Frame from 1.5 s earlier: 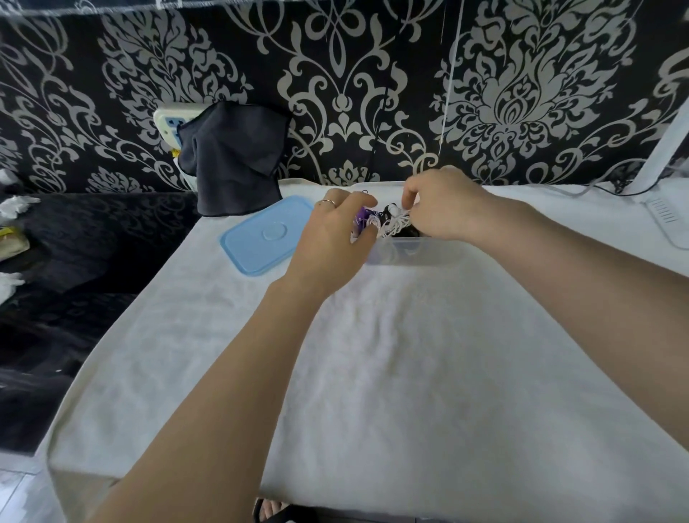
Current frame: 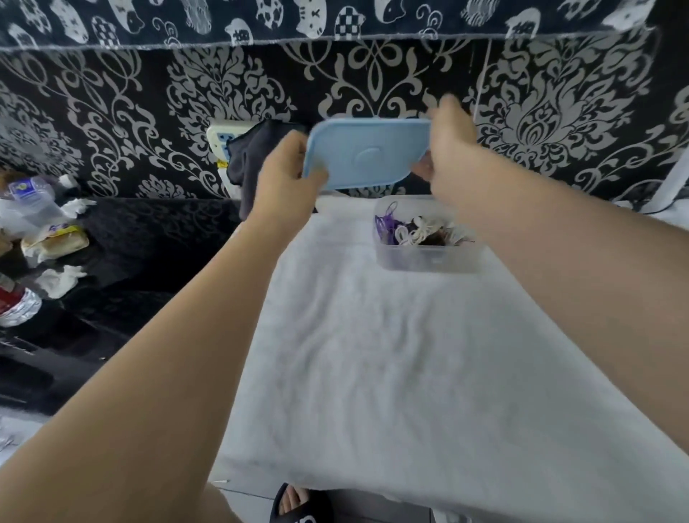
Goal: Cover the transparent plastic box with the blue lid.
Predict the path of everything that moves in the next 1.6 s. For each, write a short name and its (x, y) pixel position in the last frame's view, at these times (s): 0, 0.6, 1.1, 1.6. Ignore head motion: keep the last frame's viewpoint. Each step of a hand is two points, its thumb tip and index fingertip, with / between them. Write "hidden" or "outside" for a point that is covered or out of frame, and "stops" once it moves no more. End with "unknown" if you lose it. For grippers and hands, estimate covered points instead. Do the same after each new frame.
blue plastic lid: (368, 154) (426, 217) stops
left hand: (319, 172)/(317, 165) (364, 214)/(376, 202) (374, 228)/(374, 224) (413, 224)/(383, 208)
right hand: (445, 104)/(423, 119) (455, 216)/(468, 201) (460, 211)/(478, 192) (460, 213)/(474, 196)

